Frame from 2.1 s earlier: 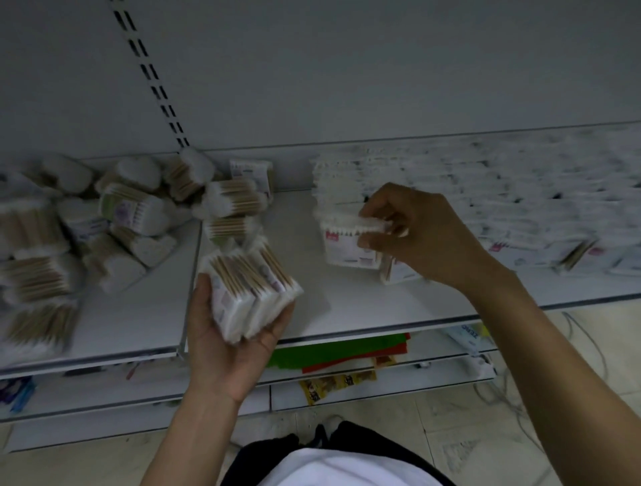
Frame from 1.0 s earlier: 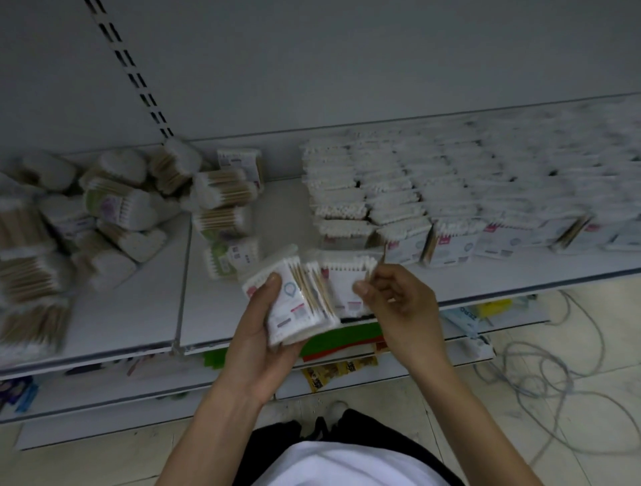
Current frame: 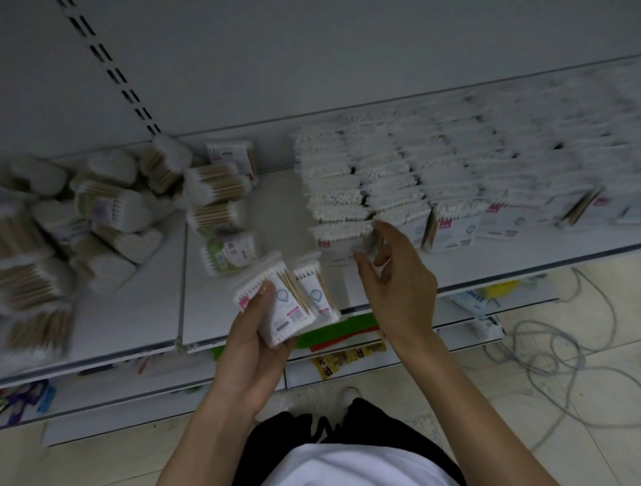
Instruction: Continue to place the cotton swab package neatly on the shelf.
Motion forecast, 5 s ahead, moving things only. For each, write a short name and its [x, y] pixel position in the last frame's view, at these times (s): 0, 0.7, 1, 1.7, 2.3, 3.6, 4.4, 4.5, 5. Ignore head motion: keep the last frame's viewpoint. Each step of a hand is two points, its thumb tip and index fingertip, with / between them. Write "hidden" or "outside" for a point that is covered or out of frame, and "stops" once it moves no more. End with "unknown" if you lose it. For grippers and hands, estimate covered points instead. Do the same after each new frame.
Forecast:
flat cotton swab packet: [314, 291] [306, 298] [309, 290] [368, 275] [345, 250] [353, 260] stops
flat cotton swab packet: [277, 302] [268, 310] [269, 302] [301, 302] [342, 286] [421, 252] [410, 246] [410, 246] [414, 249]
left hand: [282, 283]/[294, 275] [272, 289]/[282, 276] [263, 290]/[282, 273] [313, 294]/[320, 283] [366, 284]/[363, 241] [353, 268]/[298, 225] [353, 264]/[317, 238] [351, 265]/[318, 237] [356, 274]/[299, 228]
right hand: [359, 250]/[376, 221] [352, 226]/[354, 225] [356, 219]/[356, 200] [388, 274]/[392, 265] [375, 269]/[371, 244] [431, 265]/[436, 257] [407, 262]/[433, 238] [405, 261]/[431, 240] [421, 265]/[449, 233]

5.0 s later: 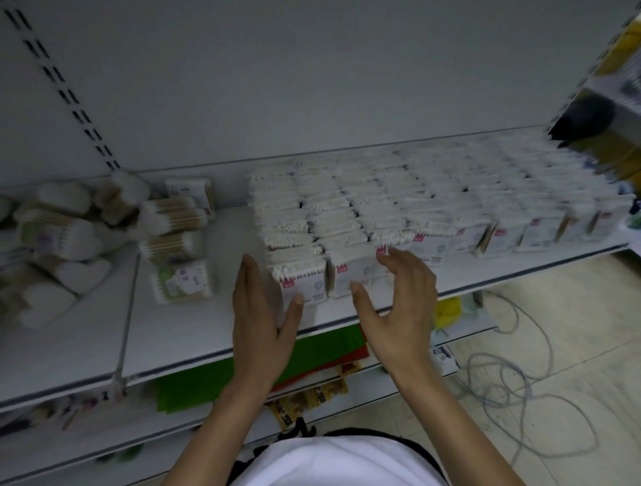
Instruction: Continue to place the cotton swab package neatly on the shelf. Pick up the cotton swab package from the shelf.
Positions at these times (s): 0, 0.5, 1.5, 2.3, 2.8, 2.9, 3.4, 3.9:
left hand: [301, 294]/[249, 253] [119, 362]/[38, 340] outside outside outside outside outside outside
right hand: [357, 282]/[380, 255] [154, 334]/[166, 274] outside outside outside outside outside outside

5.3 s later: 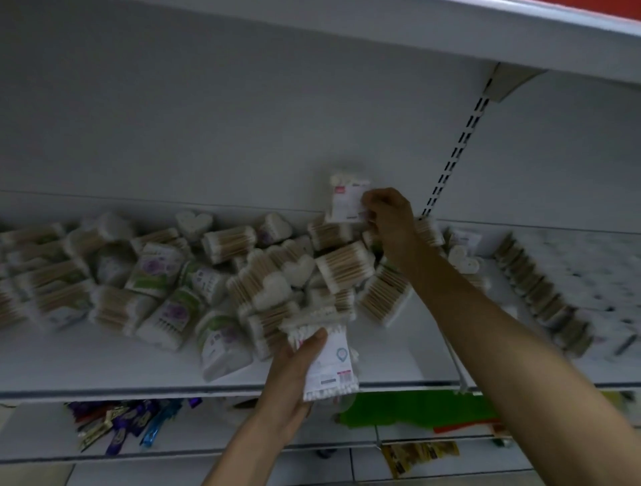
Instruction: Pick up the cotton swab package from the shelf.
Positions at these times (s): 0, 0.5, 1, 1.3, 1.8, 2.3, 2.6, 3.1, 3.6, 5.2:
flat cotton swab packet: [316, 319] [329, 304] [310, 312] [305, 305] hidden hidden hidden hidden [271, 261] [510, 304]
flat cotton swab packet: [327, 361] [336, 351] [324, 347] [327, 345] [189, 384] [56, 354] outside [14, 263] [270, 279] [499, 316]
flat cotton swab packet: [349, 198] [357, 258] [387, 281] [387, 281] [252, 349] [130, 325] [20, 315] outside [263, 323] [491, 334]
flat cotton swab packet: [464, 240] [464, 240] [464, 240] [464, 240] [464, 240] [464, 240] [464, 240] [464, 240] [464, 240] [567, 272]
left hand: [326, 335]/[335, 325] [340, 323]/[337, 310] [323, 322]/[324, 307] [326, 325]/[317, 307] [193, 352]/[182, 334] [32, 323]/[67, 312] outside/[36, 292] [3, 297]/[78, 273] [299, 311]/[310, 289] [527, 304]/[471, 291]
right hand: [364, 202]/[367, 201] [375, 248]/[374, 257] [407, 274]/[399, 279] [409, 271]/[401, 276] [242, 344]/[238, 325] [123, 307]/[131, 292] [21, 301]/[22, 288] outside/[37, 262] [298, 293]/[288, 272] [561, 294]/[593, 284]

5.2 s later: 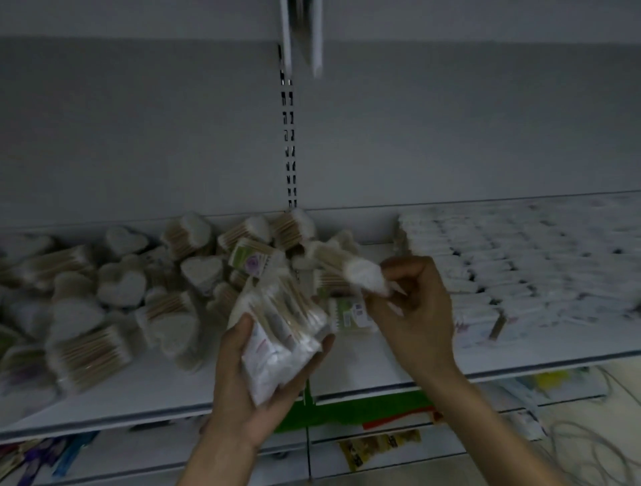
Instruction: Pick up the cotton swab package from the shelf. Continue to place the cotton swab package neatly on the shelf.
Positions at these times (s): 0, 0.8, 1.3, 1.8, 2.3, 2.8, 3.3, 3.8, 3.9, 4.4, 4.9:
flat cotton swab packet: [301, 309] [238, 338] [235, 311] [274, 304] [354, 305] [365, 313] [353, 313] [365, 263] [377, 225] [382, 235] [381, 227]
flat cotton swab packet: [284, 325] [222, 361] [225, 329] [266, 318] [333, 320] [351, 328] [339, 331] [357, 327] [358, 327] [364, 319] [382, 268]
flat cotton swab packet: [264, 349] [194, 387] [190, 341] [238, 330] [318, 337] [350, 347] [333, 350] [343, 344] [345, 342] [346, 340] [352, 337]
flat cotton swab packet: [349, 267] [259, 320] [273, 307] [308, 291] [359, 292] [372, 222] [373, 231] hidden hidden hidden hidden
heart-shaped cotton swab box: [343, 249] [343, 249] [343, 249] [353, 257] [345, 264] [335, 271] stops
heart-shaped cotton swab box: [333, 284] [333, 284] [303, 271] [300, 275] [297, 279] [294, 283] stops
left hand: [257, 317]/[294, 292] [182, 339]/[224, 316] [178, 333]/[246, 310] [234, 330]/[283, 296] [308, 331]/[333, 296] [345, 333]/[345, 306] [322, 345]/[339, 328] [348, 329]/[354, 303] [347, 331]/[354, 306] [352, 323]/[345, 301] [354, 332]/[350, 307]
right hand: [364, 289]/[385, 277] [347, 253]/[358, 242] [293, 265]/[306, 267] [338, 269]/[347, 257] [334, 250]/[327, 249] [383, 209]/[380, 202] [379, 211]/[381, 212] [357, 243]/[357, 241] [374, 213]/[378, 206] [381, 219]/[374, 207] [390, 258]/[383, 247]

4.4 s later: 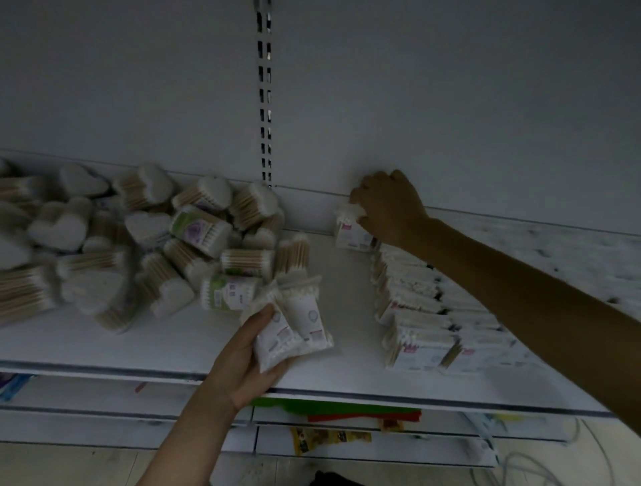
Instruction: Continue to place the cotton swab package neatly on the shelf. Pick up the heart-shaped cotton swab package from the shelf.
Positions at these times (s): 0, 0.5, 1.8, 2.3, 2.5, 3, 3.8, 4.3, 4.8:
flat cotton swab packet: [306, 316] [341, 265] [352, 225] hidden hidden hidden hidden hidden hidden
flat cotton swab packet: [272, 336] [274, 335] [356, 247] [350, 256] [355, 253] stops
heart-shaped cotton swab box: [292, 257] [292, 257] [292, 257] [292, 257] [290, 261] [306, 281] [290, 295] [300, 224] [289, 207]
heart-shaped cotton swab box: [247, 263] [247, 263] [247, 263] [247, 263] [247, 263] [247, 263] [247, 263] [259, 239] [249, 237]
left hand: [279, 320]/[296, 292] [276, 329]/[294, 300] [317, 342]/[308, 303] [308, 333]/[307, 307] [286, 319]/[283, 296] [270, 297]/[260, 271] [296, 308]/[285, 261] [274, 290]/[270, 252] [258, 285]/[262, 251]
right hand: [359, 212]/[355, 197] [350, 256]/[347, 243] [361, 239]/[365, 231] [359, 262]/[366, 241] [291, 259]/[292, 240] [332, 288]/[307, 274] [301, 304]/[298, 279] [304, 247]/[309, 228] [283, 238]/[287, 211]

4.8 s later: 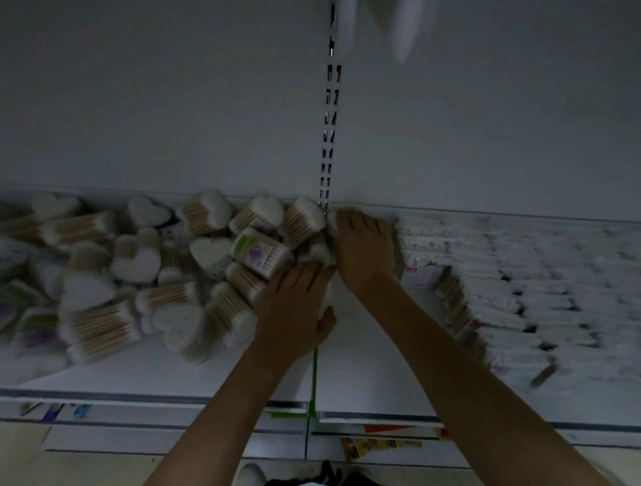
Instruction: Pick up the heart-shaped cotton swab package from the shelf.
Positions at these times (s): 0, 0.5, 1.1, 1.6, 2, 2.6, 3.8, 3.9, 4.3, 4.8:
heart-shaped cotton swab box: [313, 257] [302, 256] [290, 276] hidden hidden hidden [306, 285] [306, 285] [293, 274] [299, 292]
heart-shaped cotton swab box: [301, 221] [300, 221] [325, 242] [347, 261] [337, 243] [346, 247] stops
heart-shaped cotton swab box: [314, 251] [314, 251] [314, 251] [314, 251] [314, 251] [306, 230] [368, 310] [359, 301] [349, 284] [344, 274]
left hand: [327, 306]/[326, 270] [310, 306]/[307, 271] [345, 322]/[338, 270] [341, 309]/[324, 242] [323, 302]/[301, 253] [316, 239]/[307, 228] [343, 326]/[320, 284] [336, 319]/[312, 282] [312, 323]/[293, 273] [299, 309]/[300, 287]
right hand: [343, 254]/[345, 227] [305, 232]/[307, 192] [325, 294]/[363, 268] [347, 280]/[355, 258] [333, 267]/[342, 245] [345, 300]/[353, 263] [358, 329]/[383, 282] [352, 320]/[377, 275] [335, 298]/[382, 263] [333, 302]/[381, 267]

